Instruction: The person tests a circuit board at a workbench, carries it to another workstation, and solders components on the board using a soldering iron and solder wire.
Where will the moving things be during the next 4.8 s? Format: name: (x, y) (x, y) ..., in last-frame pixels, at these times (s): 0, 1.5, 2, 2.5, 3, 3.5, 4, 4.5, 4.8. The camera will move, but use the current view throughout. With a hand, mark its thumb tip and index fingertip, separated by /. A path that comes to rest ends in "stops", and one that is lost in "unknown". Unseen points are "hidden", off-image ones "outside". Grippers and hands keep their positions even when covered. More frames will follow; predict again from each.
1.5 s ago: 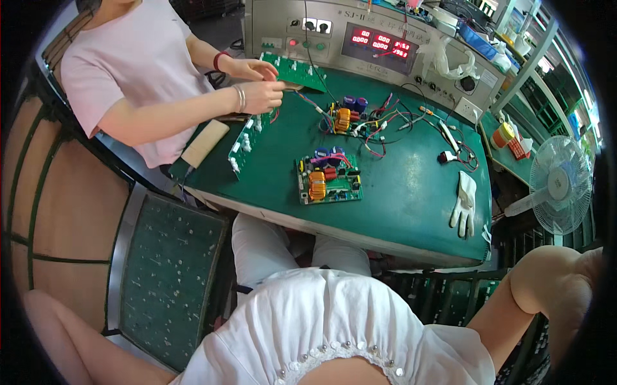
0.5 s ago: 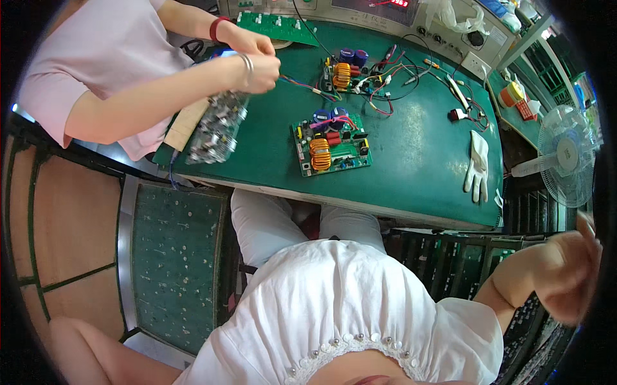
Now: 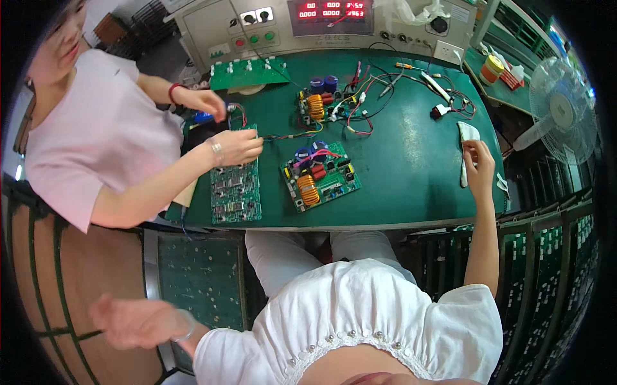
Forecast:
red, black and yellow test lead with connectors: (354, 114) (354, 114) (354, 114) (354, 114) (354, 114) (354, 114) (373, 102) (402, 82) (392, 120)
right hand: (469, 150)/(466, 145) (436, 114)/(437, 112) (438, 118)/(438, 117) (430, 119)/(430, 116) (425, 120)/(424, 117) (394, 129)/(390, 119) (377, 110)/(379, 111) (431, 84)/(423, 88) (427, 153)/(415, 143)

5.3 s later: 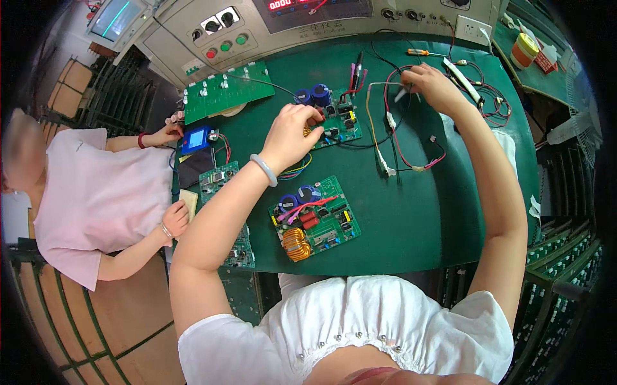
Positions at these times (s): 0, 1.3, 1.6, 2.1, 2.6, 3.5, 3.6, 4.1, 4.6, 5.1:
gray oscilloscope probe with black cable: (404, 91) (388, 136) (378, 137) (375, 137) (388, 142) (396, 147) (397, 147) (402, 120) (390, 131) (391, 139)
red, black and yellow test lead with connectors: (394, 139) (394, 139) (394, 139) (394, 139) (394, 139) (391, 149) (393, 151) (403, 144) (329, 120) (321, 130)
left hand: (321, 128)/(319, 120) (293, 209)/(281, 195) (294, 208)/(285, 192) (294, 201)/(289, 185) (283, 196)/(282, 185) (372, 172)/(368, 165) (379, 180)/(379, 170) (405, 189)/(406, 182) (301, 108)/(303, 104) (320, 115)/(327, 104)
right hand: (417, 87)/(408, 78) (400, 139)/(400, 137) (391, 138)/(392, 143) (391, 137)/(393, 148) (409, 154)/(413, 143) (435, 134)/(433, 127) (428, 154)/(426, 147) (427, 126)/(425, 121) (424, 130)/(421, 118) (342, 132)/(319, 125)

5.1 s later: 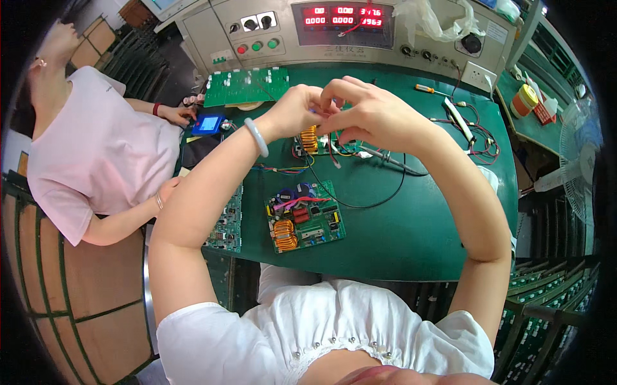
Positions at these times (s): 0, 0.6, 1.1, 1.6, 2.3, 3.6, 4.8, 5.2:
red, black and yellow test lead with connectors: (330, 137) (336, 124) (342, 126) (328, 122) (334, 125) (332, 128) (327, 126) (327, 125)
left hand: (330, 125)/(338, 117) (299, 123)/(303, 118) (280, 151)/(285, 144) (290, 122)/(290, 119) (312, 114)/(320, 109) (312, 114)/(312, 111) (309, 113)/(307, 112) (306, 110)/(305, 107)
right hand: (348, 141)/(331, 131) (328, 101)/(328, 102) (321, 102)/(319, 101) (315, 100)/(311, 97) (312, 106)/(307, 102) (387, 158)/(382, 149) (410, 176)/(407, 170) (411, 174)/(408, 169)

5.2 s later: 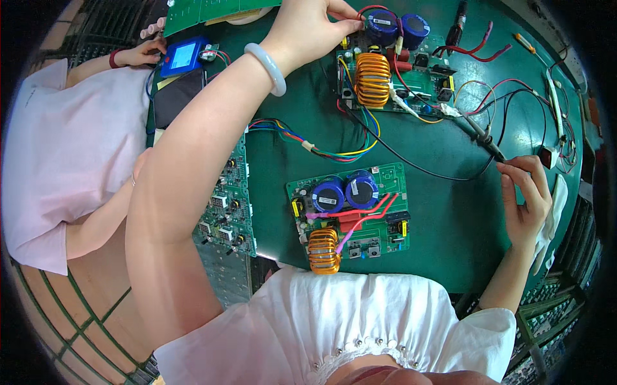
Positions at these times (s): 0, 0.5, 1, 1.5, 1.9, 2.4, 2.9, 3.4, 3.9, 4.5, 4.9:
gray oscilloscope probe with black cable: (481, 137) (482, 139) (483, 139) (484, 140) (469, 123) (478, 128) stops
left hand: (355, 25)/(353, 19) (359, 25)/(359, 24) (359, 27)/(357, 22) (343, 61)/(344, 43) (298, 230)/(309, 194) (303, 280)/(313, 265) (313, 232)/(312, 241) (314, 235)/(314, 245) (315, 236)/(314, 247) (313, 233)/(315, 246) (313, 230)/(317, 244)
right hand: (507, 175)/(507, 168) (505, 175)/(505, 168) (505, 174)/(505, 167) (501, 162)/(506, 148) (490, 148)/(494, 140) (532, 147)/(534, 137) (530, 145)/(535, 133) (542, 147)/(542, 141) stops

